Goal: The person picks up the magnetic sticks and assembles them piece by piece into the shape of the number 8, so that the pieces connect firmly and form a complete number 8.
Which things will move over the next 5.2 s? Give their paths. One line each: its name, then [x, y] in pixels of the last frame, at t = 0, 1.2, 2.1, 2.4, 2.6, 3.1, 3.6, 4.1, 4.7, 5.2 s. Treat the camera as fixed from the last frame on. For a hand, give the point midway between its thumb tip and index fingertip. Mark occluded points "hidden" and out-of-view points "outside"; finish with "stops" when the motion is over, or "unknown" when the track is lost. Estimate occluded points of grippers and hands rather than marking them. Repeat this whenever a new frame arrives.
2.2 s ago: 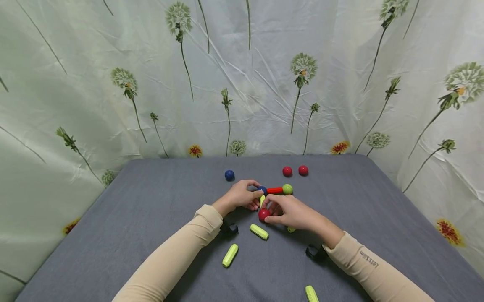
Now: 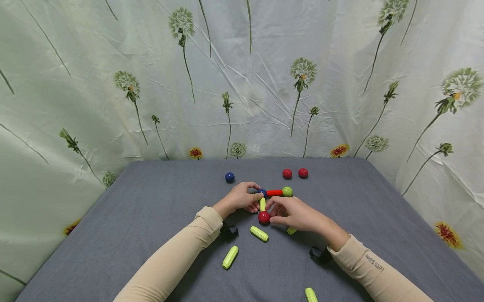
left hand: [262, 195] [262, 194] [262, 204] [263, 212] [263, 215] stops
right hand: [267, 218] [286, 217] [292, 221] [293, 223] [294, 223] [295, 225] [296, 226] [297, 227] [296, 225] [294, 223]

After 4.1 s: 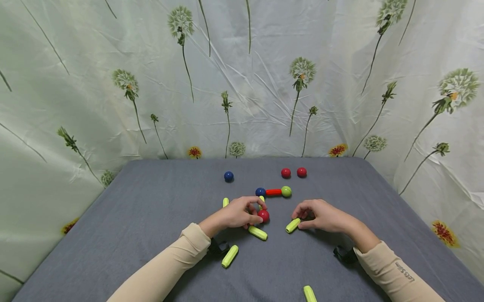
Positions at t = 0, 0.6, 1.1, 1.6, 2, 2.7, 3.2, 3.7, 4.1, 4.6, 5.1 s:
lime green magnetic stick: [293, 225] [291, 223] [290, 220] [286, 219] [282, 218] [279, 218] stops
right hand: [295, 225] [294, 224] [293, 222] [289, 221] [285, 222] unknown

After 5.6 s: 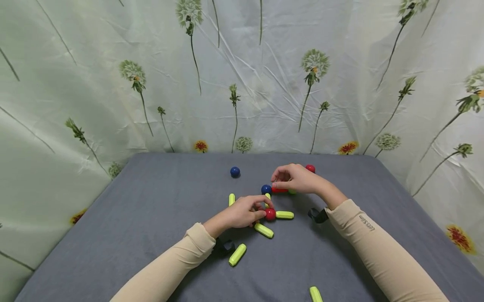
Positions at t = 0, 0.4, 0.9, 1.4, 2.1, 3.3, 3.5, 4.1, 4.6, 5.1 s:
blue magnetic ball: [235, 172] [235, 172] [235, 172] [234, 172] [235, 171] [253, 170] [258, 170] [266, 174] [275, 178] [286, 188]
right hand: [271, 186] [257, 171] [241, 168] [233, 172] [232, 171] [250, 171] [255, 170] [262, 175] [273, 180] [285, 189]

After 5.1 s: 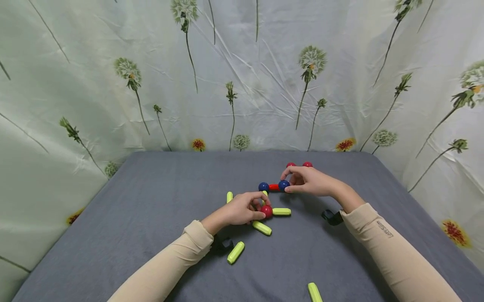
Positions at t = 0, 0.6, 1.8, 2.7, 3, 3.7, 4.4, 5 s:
blue magnetic ball: [284, 185] [293, 198] [296, 209] stops
left hand: [266, 213] [266, 213] [266, 213] [267, 208] [267, 199] [266, 191] stops
right hand: [282, 187] [293, 200] [295, 208] [295, 209] [296, 209] [294, 208] [309, 241] [310, 288]

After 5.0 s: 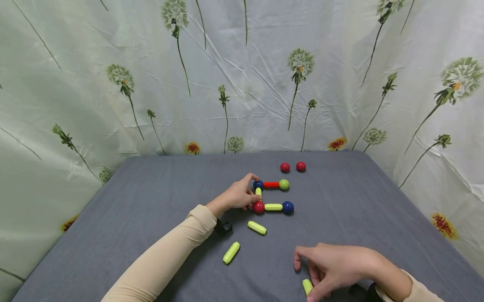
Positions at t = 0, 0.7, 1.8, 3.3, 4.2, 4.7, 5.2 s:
lime green magnetic stick: [309, 290] [310, 287] [309, 256] [294, 193] [287, 194] stops
right hand: [302, 284] [300, 287] [305, 258] [293, 193] [286, 193] stops

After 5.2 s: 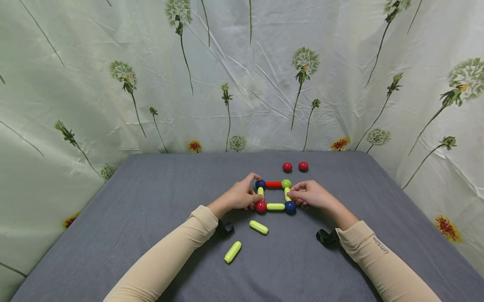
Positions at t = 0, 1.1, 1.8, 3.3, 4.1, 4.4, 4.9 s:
left hand: [261, 190] [262, 189] [259, 202] [260, 233] [264, 234] [263, 232] [262, 230]

